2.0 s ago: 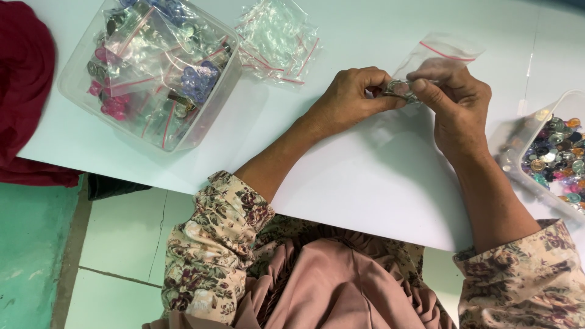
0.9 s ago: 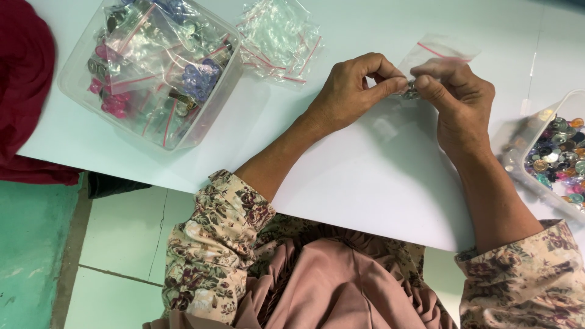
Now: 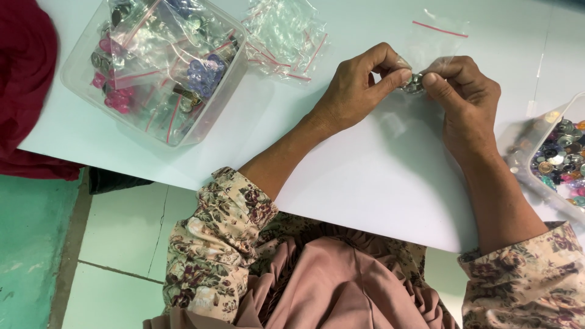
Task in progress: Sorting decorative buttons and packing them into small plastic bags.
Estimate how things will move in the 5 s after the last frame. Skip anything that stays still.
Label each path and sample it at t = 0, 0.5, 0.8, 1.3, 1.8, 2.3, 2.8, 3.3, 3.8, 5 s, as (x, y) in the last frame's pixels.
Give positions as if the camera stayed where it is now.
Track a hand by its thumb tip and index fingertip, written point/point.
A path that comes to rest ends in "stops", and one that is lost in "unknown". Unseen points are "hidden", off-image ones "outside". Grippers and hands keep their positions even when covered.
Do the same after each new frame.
small clear zip bag of silver buttons: (426, 62) (423, 70) (428, 69) (429, 74) (425, 75) (420, 76) (417, 79) (415, 79) (408, 83) (429, 65)
left hand: (407, 74)/(401, 78) (405, 84)/(405, 83) (410, 79)/(409, 77) (411, 77)/(406, 80) (409, 85)/(403, 83) (410, 81)/(408, 77) (413, 87)/(409, 66) (414, 86)/(405, 77) (416, 85)/(401, 81) (410, 97)/(412, 81)
right hand: (427, 78)/(433, 81) (419, 84)/(424, 80) (421, 80)/(425, 79) (420, 82)/(421, 82) (422, 80)/(426, 75) (419, 84)/(426, 78) (425, 81)/(427, 78) (428, 78)/(429, 79) (421, 83)/(421, 79) (424, 80)/(427, 87)

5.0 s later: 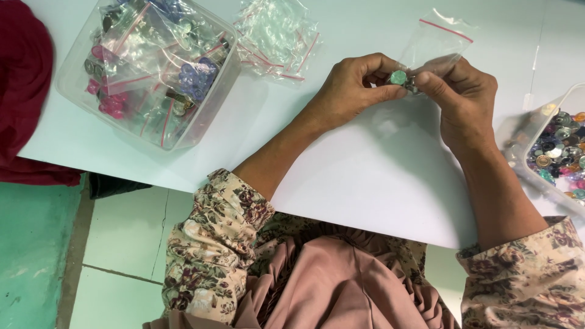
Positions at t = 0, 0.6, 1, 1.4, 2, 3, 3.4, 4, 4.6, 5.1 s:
small clear zip bag of silver buttons: (423, 60) (421, 49) (420, 50) (418, 60) (421, 63) (424, 64) (419, 62) (414, 67) (417, 68) (412, 71)
left hand: (404, 93)/(407, 77) (400, 88)/(408, 52) (403, 84)/(409, 64) (400, 86)/(408, 64) (405, 93)/(413, 61) (402, 76)/(403, 76) (404, 76)/(400, 80) (405, 77)/(396, 87) (404, 77)/(407, 72) (406, 77)/(405, 76)
right hand: (418, 75)/(422, 83) (416, 79)/(421, 68) (414, 81)/(418, 81) (422, 75)/(425, 65) (416, 77)/(421, 71) (421, 76)/(428, 77) (418, 76)/(419, 74) (418, 77)/(419, 80) (419, 75)/(417, 76) (420, 74)/(419, 72)

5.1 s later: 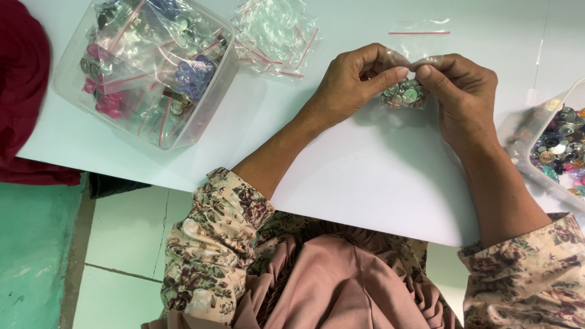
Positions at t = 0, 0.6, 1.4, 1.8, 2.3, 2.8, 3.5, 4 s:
small clear zip bag of silver buttons: (411, 67) (412, 65) (415, 67) (416, 69) (413, 71) (413, 73) (408, 75) (405, 78)
right hand: (420, 70)/(419, 68) (414, 72)/(418, 73) (417, 75)/(423, 68) (418, 77)/(424, 65) (414, 77)/(421, 69) (414, 78)/(424, 67) (397, 90)/(400, 70) (388, 93)/(388, 90)

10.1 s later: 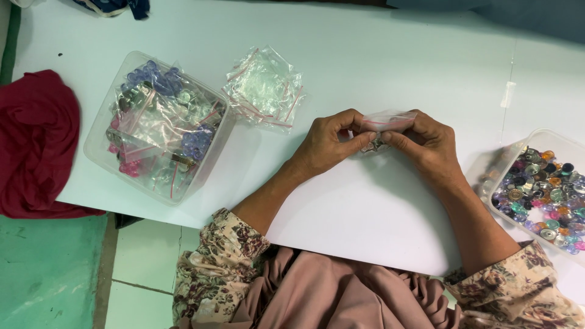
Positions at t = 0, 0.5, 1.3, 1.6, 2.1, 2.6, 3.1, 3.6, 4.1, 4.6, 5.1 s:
small clear zip bag of silver buttons: (381, 133) (381, 135) (392, 121) (390, 122) (391, 125) (388, 124) (387, 126) (388, 129) (389, 139) (388, 143) (386, 145)
left hand: (372, 136)/(369, 135) (374, 136)/(371, 131) (380, 148)/(381, 136) (377, 149)/(376, 141) (380, 140)/(379, 138) (378, 137)/(376, 137) (378, 134)/(377, 127) (380, 139)/(380, 132) (388, 146)/(389, 124) (382, 141)/(380, 139) (382, 144)/(382, 141)
right hand: (378, 136)/(382, 133) (379, 133)/(380, 135) (389, 134)/(391, 134) (385, 136)/(389, 136) (383, 136)/(388, 133) (386, 134)/(389, 134) (392, 132)/(394, 127) (410, 133)/(410, 119) (410, 132)/(413, 132) (402, 137)/(406, 137) (401, 140)/(404, 137)

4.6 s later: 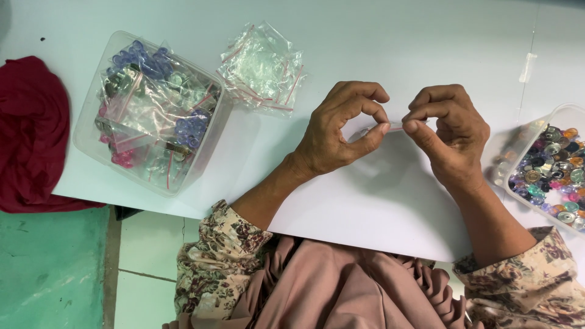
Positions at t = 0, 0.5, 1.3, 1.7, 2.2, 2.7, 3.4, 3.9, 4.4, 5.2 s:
small clear zip bag of silver buttons: (390, 128) (389, 130) (393, 127) (392, 128) (393, 128) (391, 126) (322, 150) (125, 184) (139, 142) (156, 143)
left hand: (384, 126)/(382, 124) (384, 129)/(384, 125) (384, 125)/(382, 123) (384, 127)/(382, 125) (386, 127)/(383, 123) (384, 125)/(381, 122) (324, 143)/(318, 142) (105, 164)/(101, 169) (108, 114)/(100, 118) (172, 129)/(129, 117)
right hand: (406, 121)/(410, 121) (405, 124)/(408, 121) (409, 122)/(412, 114) (402, 125)/(407, 122) (407, 122)/(412, 119) (403, 122)/(408, 118) (356, 126)/(360, 129) (150, 136)/(147, 130) (163, 117)/(122, 92) (269, 150)/(256, 138)

